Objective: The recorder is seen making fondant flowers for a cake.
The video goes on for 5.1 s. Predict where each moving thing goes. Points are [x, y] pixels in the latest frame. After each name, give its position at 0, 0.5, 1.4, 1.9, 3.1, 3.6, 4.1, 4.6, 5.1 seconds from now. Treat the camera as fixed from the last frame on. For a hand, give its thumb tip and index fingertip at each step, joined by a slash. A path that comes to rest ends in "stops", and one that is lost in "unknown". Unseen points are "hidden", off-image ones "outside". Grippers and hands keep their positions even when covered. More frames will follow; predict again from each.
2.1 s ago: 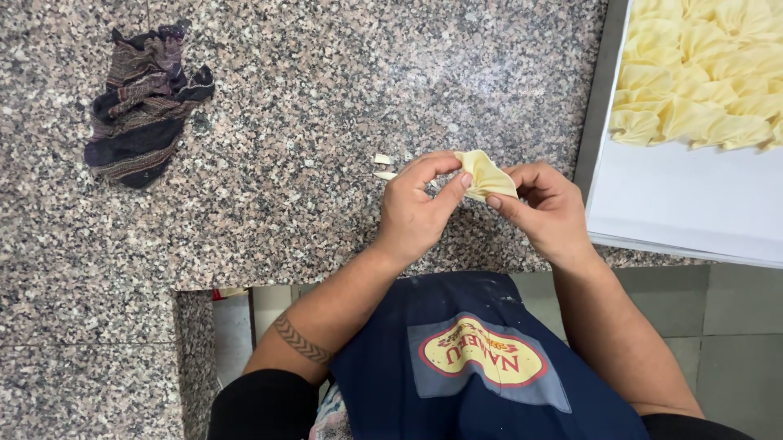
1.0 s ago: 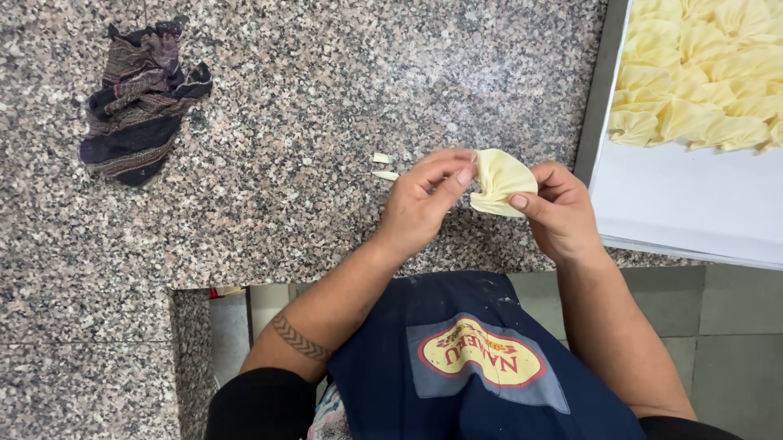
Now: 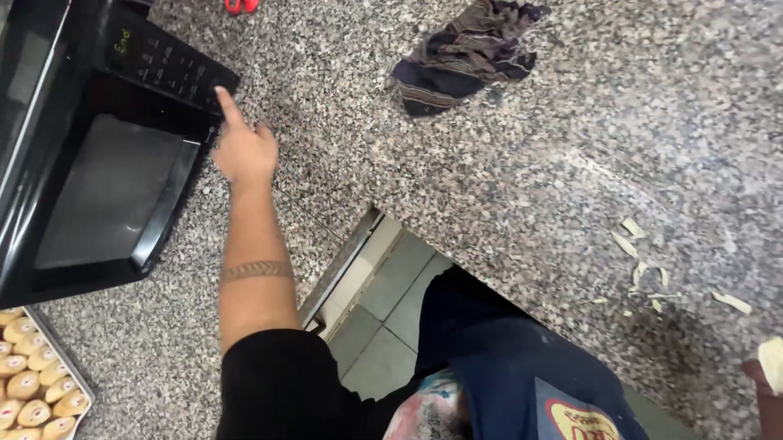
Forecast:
pale yellow pleated petal: hidden hidden hidden hidden hidden outside [780, 185] [735, 346] [755, 367]
left hand: [265, 126]/[215, 86] [270, 117]/[240, 80] [519, 217]/[511, 201] [492, 200]/[476, 204] [515, 223]/[502, 202] [509, 217]/[495, 198] [605, 228]/[596, 212] [698, 337]/[703, 334] [735, 377]/[734, 369]

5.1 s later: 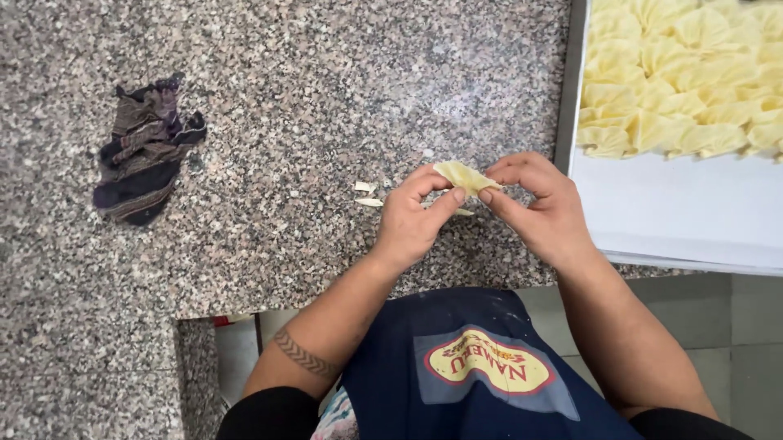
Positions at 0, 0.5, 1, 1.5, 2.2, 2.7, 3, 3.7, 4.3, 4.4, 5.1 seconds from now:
pale yellow pleated petal: [465, 177] [471, 181] [469, 185] [558, 155] [700, 139] [576, 171] [510, 171] [720, 132] [613, 142] [612, 141] hidden
left hand: [461, 195]/[462, 188] [457, 199]/[465, 195] [468, 198]/[477, 185] [411, 183]/[421, 172] [389, 198]/[389, 185] [492, 221]/[494, 201] [493, 221]/[514, 197] [374, 214]/[369, 196] [359, 220]/[351, 203] [360, 220]/[352, 204] [357, 232]/[347, 215]
right hand: [485, 197]/[488, 183] [490, 200]/[491, 188] [489, 206]/[495, 191] [555, 188]/[561, 174] [722, 158]/[726, 151] [604, 187]/[604, 178] [534, 190]/[538, 179] [727, 154]/[746, 143] [641, 146]/[646, 139] [641, 144]/[644, 137] outside

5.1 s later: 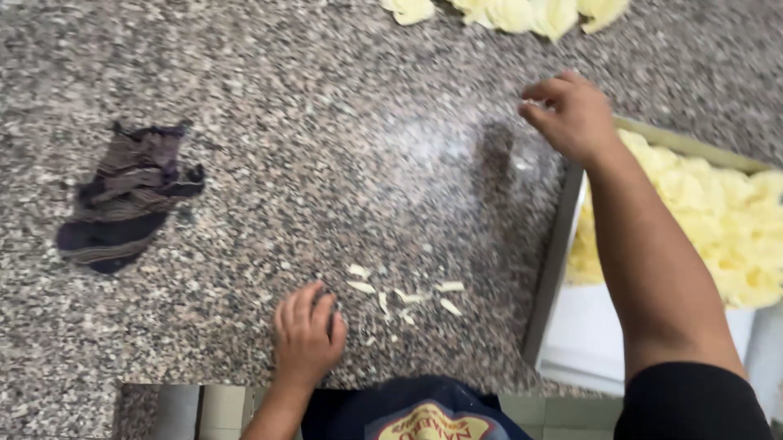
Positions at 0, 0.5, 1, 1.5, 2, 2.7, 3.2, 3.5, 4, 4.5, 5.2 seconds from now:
pale yellow pleated petal: [409, 10] outside [380, 7] [389, 216] [435, 337] [472, 351] [472, 356] [521, 345] [716, 324] hidden hidden
left hand: [335, 313]/[328, 294] [321, 317]/[314, 299] [317, 316]/[310, 298] [346, 272]/[343, 254] [417, 321]/[409, 317] [441, 338]/[443, 328] [431, 325]/[445, 318] [412, 313]/[412, 296] [291, 318]/[283, 308] [300, 329]/[284, 311] [307, 347]/[294, 330]
right hand: [526, 108]/[530, 95] outside [399, 14]/[408, 4] [422, 199]/[421, 195] [456, 327]/[459, 316] [491, 335]/[492, 324] [496, 334]/[493, 325] [545, 337]/[544, 327] [720, 326]/[726, 316] [713, 259]/[717, 252] outside

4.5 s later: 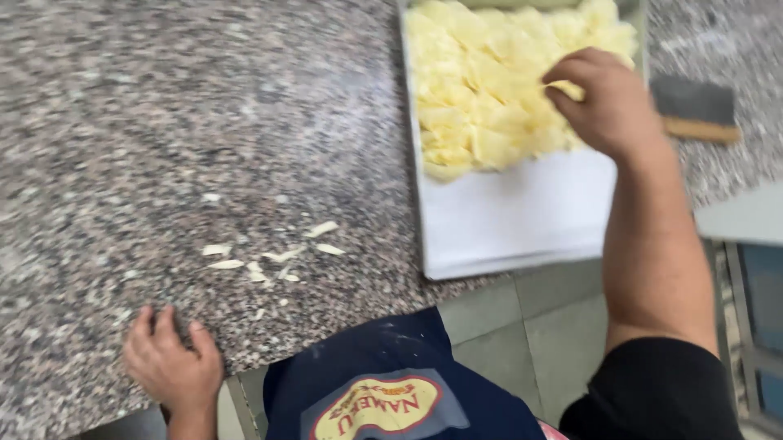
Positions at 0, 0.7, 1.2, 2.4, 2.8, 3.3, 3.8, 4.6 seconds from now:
pale yellow pleated petal: outside outside outside [285, 249] [302, 250] [298, 248] [303, 250] [318, 238]
left hand: [195, 323]/[169, 313] [221, 337]/[203, 327] [239, 339]/[219, 324] [268, 269]/[283, 247] [287, 263]/[289, 248] [285, 254]/[283, 236] [280, 256]/[283, 235] [297, 260]/[295, 236]
right hand: [547, 95]/[548, 87] outside outside [313, 270]/[310, 221] [323, 264]/[322, 250] [312, 263]/[306, 256] [317, 263]/[304, 262] [331, 254]/[337, 237]

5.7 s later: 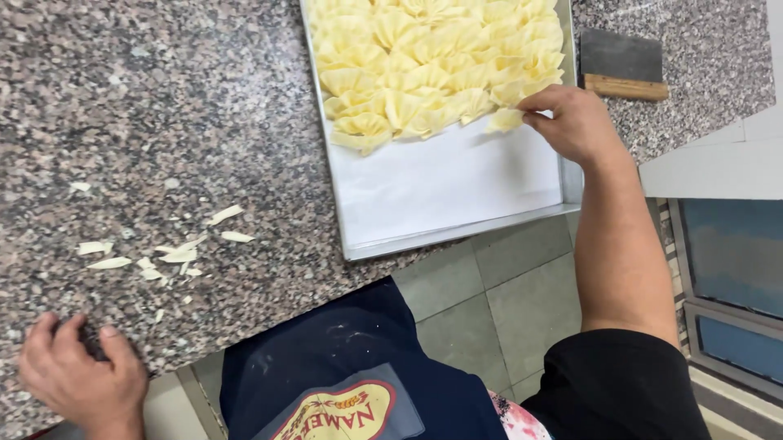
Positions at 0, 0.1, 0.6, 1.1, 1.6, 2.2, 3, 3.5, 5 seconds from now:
left hand: [106, 342]/[84, 334] [103, 345]/[82, 334] [108, 335]/[82, 329] outside outside outside outside outside outside
right hand: [524, 118]/[521, 105] [516, 117]/[512, 106] [552, 92]/[555, 85] outside outside unknown

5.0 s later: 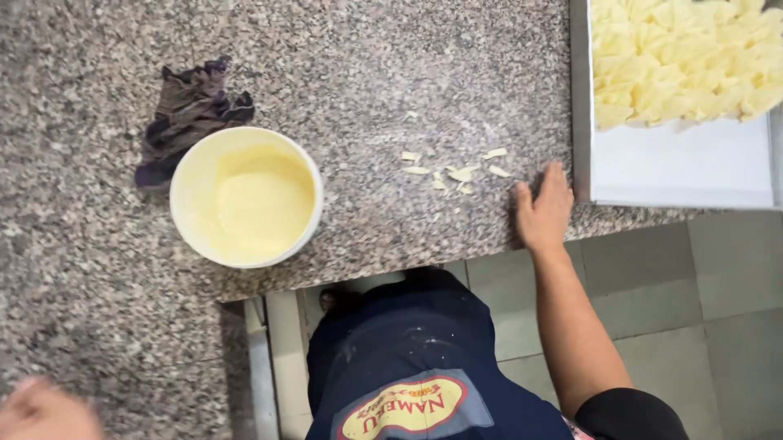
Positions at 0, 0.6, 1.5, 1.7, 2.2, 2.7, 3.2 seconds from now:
bunch of small pale trimmings: [454, 174] [454, 174] [454, 174] [433, 229] [452, 247] [459, 296] [523, 303]
left hand: [76, 384]/[76, 375] [288, 311]/[295, 309] [410, 234]/[392, 195] [421, 222]/[398, 185] [464, 259]/[449, 220] [444, 263]/[421, 225] [545, 354]/[542, 302]
right hand: [517, 187]/[551, 164] [446, 138]/[456, 100] [468, 219]/[490, 188] [445, 248]/[451, 208] [454, 296]/[435, 301] [462, 277]/[440, 285] [514, 281]/[491, 284]

